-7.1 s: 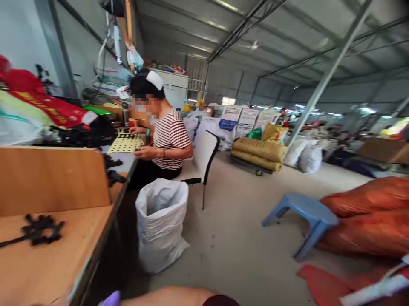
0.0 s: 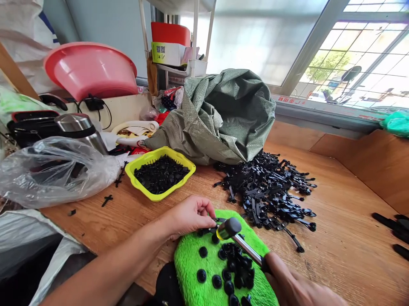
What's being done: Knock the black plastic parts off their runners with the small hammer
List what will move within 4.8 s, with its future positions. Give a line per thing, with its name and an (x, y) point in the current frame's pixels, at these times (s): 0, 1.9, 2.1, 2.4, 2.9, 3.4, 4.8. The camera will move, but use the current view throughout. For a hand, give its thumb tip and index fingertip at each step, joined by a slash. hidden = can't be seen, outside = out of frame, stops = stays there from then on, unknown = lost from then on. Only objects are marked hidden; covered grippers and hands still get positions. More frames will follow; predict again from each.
small hammer with yellow tip: hidden hidden hidden hidden (255, 268) (235, 272) hidden
black plastic runner with round parts: (212, 226) (196, 238) (195, 238) (198, 238) (195, 239) (192, 238) (184, 280)
left hand: (217, 227)/(214, 222) (203, 237)/(197, 211) (201, 234)/(196, 210) (204, 238)/(198, 209) (204, 239)/(197, 210) (205, 239)/(195, 211) (189, 269)/(196, 264)

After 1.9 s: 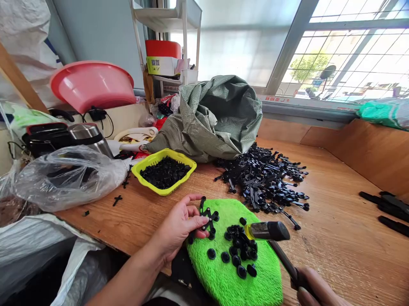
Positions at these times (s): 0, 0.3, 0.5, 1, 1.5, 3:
small hammer with yellow tip: hidden hidden hidden (256, 231) (241, 240) hidden
black plastic runner with round parts: (204, 221) (204, 221) (206, 221) (204, 221) (201, 221) (198, 254)
left hand: (210, 218)/(203, 199) (209, 216)/(202, 198) (211, 219)/(203, 197) (212, 219)/(202, 198) (213, 218)/(201, 199) (201, 244)/(207, 242)

